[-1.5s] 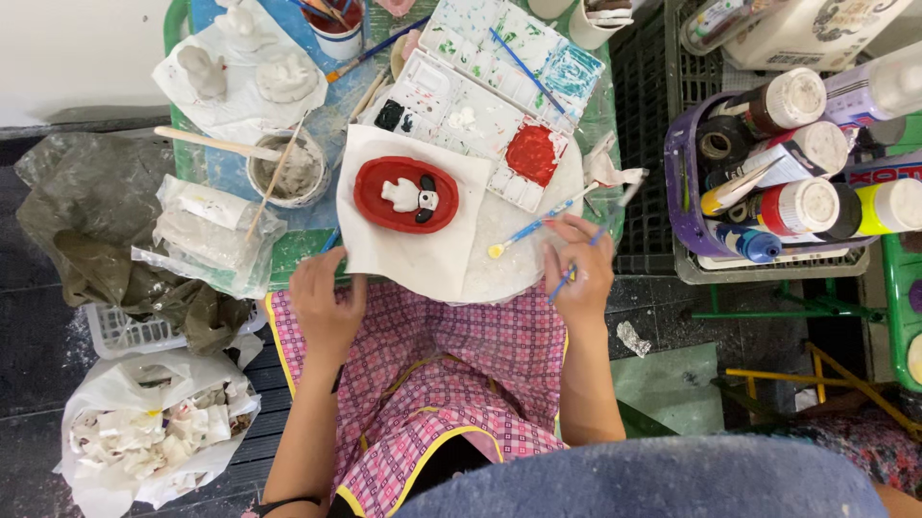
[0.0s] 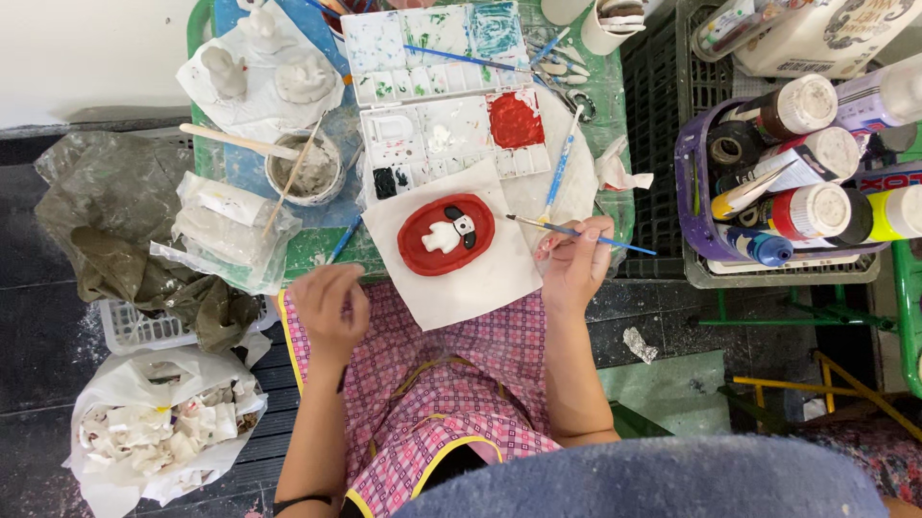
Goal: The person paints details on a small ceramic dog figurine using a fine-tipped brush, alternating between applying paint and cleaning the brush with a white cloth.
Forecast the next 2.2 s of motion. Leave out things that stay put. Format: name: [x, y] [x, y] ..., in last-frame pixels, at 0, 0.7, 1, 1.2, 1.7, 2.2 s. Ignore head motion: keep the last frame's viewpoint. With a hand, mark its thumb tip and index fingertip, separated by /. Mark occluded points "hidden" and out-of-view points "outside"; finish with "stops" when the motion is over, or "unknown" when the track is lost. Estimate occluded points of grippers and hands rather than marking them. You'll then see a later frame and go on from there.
thin blue fine-tipped paintbrush: [581, 235] [589, 241] [586, 238] [586, 230] [588, 232] [602, 150]
left hand: [354, 284]/[358, 271] [351, 230]/[341, 215] [350, 235]/[341, 218] [351, 235]/[341, 214] stops
right hand: [594, 230]/[581, 232] [590, 235]/[581, 230] [585, 232]/[582, 227] [576, 228]/[579, 219] [575, 226]/[581, 220] [559, 142]/[567, 142]

